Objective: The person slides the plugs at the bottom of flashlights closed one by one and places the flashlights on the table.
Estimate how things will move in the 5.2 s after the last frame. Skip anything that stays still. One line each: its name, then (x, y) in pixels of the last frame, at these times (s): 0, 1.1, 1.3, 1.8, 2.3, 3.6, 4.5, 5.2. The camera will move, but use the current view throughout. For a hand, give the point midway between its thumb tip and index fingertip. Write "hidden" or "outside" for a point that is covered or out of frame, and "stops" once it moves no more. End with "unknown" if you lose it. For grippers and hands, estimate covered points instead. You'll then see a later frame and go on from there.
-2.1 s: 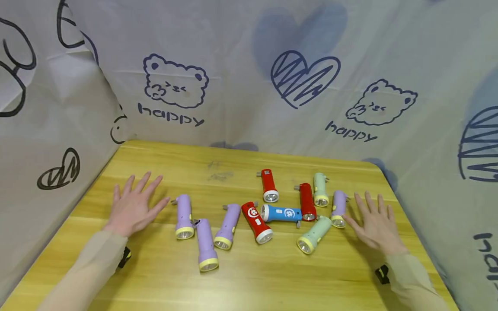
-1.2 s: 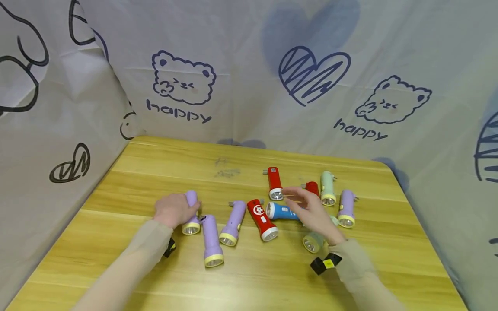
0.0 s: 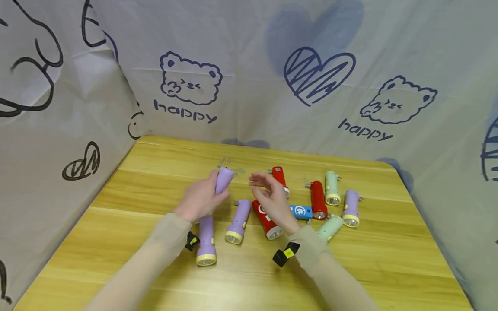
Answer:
purple flashlight with yellow rim: (222, 183) (237, 186) (240, 186) (245, 189) (247, 190) (245, 184) (244, 191) (229, 190)
left hand: (224, 181) (240, 186) (242, 187) (246, 191) (248, 191) (245, 186) (247, 192) (233, 187)

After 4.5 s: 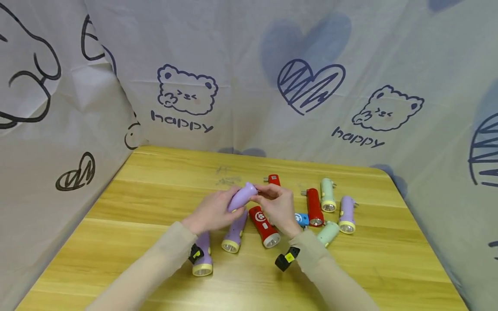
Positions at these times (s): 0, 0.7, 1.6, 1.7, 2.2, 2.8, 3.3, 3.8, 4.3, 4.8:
purple flashlight with yellow rim: (240, 198) (225, 198) (181, 181) stops
purple flashlight with yellow rim: (203, 251) (203, 251) (203, 251) (203, 251) (203, 251) (203, 251) (203, 251) (203, 251) (204, 249) (205, 240)
left hand: (243, 199) (229, 194) (185, 178) (185, 178) (182, 174) (184, 177) (182, 168) (206, 199) (216, 238) (217, 231)
right hand: (249, 190) (254, 190) (260, 199) (260, 200) (259, 201) (257, 201) (259, 203) (252, 205) (250, 212) (245, 212)

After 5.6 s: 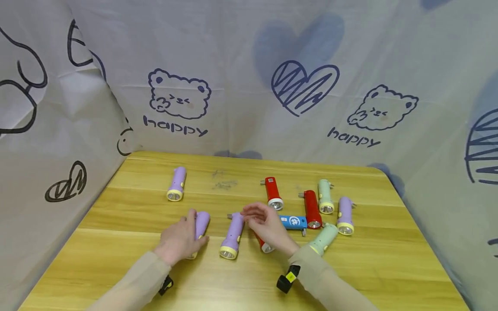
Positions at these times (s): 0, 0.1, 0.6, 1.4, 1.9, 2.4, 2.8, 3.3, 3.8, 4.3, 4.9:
purple flashlight with yellow rim: (199, 232) (199, 233) (202, 229) (218, 208) (226, 206) (232, 206) (234, 204) (240, 204) stops
left hand: (202, 223) (200, 228) (201, 233) (218, 211) (226, 210) (232, 210) (234, 208) (239, 208) stops
right hand: (244, 211) (244, 209) (242, 208) (247, 198) (241, 196) (241, 195) (243, 192) (248, 192) (248, 190) stops

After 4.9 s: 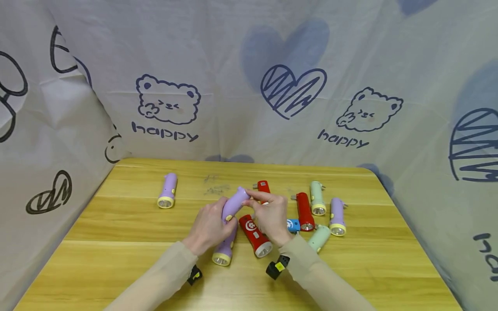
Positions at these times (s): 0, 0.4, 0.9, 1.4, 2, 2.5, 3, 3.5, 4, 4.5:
purple flashlight with yellow rim: (233, 206) (232, 203) (231, 204) (233, 203) (234, 206) (232, 208) (232, 208) (232, 211) (234, 212) (232, 217)
left hand: (232, 209) (230, 207) (229, 208) (231, 208) (232, 210) (231, 212) (233, 213) (233, 213) (233, 216) (235, 220)

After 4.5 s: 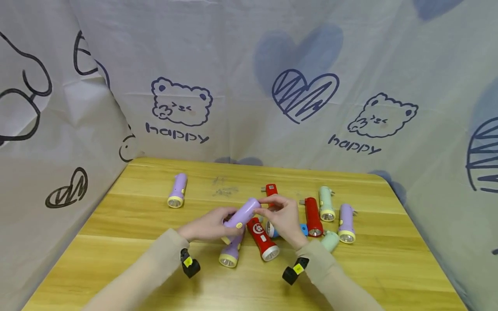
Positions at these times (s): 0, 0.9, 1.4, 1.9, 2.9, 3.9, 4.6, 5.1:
purple flashlight with yellow rim: (240, 219) (221, 207) (212, 195) (207, 189) stops
left hand: (243, 221) (225, 207) (216, 198) (210, 192) (205, 188) (207, 184) (235, 223) (241, 238)
right hand: (254, 202) (260, 206) (263, 209) (262, 211) (259, 214) (263, 211) (274, 201) (270, 209)

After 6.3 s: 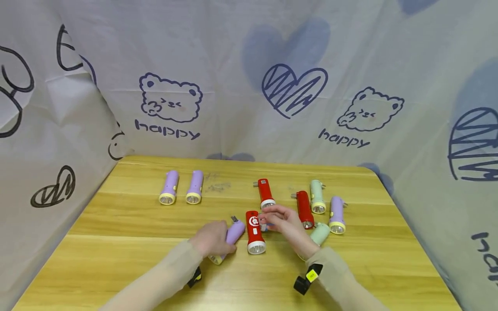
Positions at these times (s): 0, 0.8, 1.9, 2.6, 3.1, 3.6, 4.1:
purple flashlight with yellow rim: (230, 238) (225, 228) (232, 215) (232, 211) (233, 207) (233, 205) (234, 203)
left hand: (230, 240) (229, 228) (239, 216) (239, 212) (241, 207) (241, 206) (242, 203)
right hand: (262, 210) (256, 208) (242, 206) (241, 199) (241, 193) (243, 192) (243, 190)

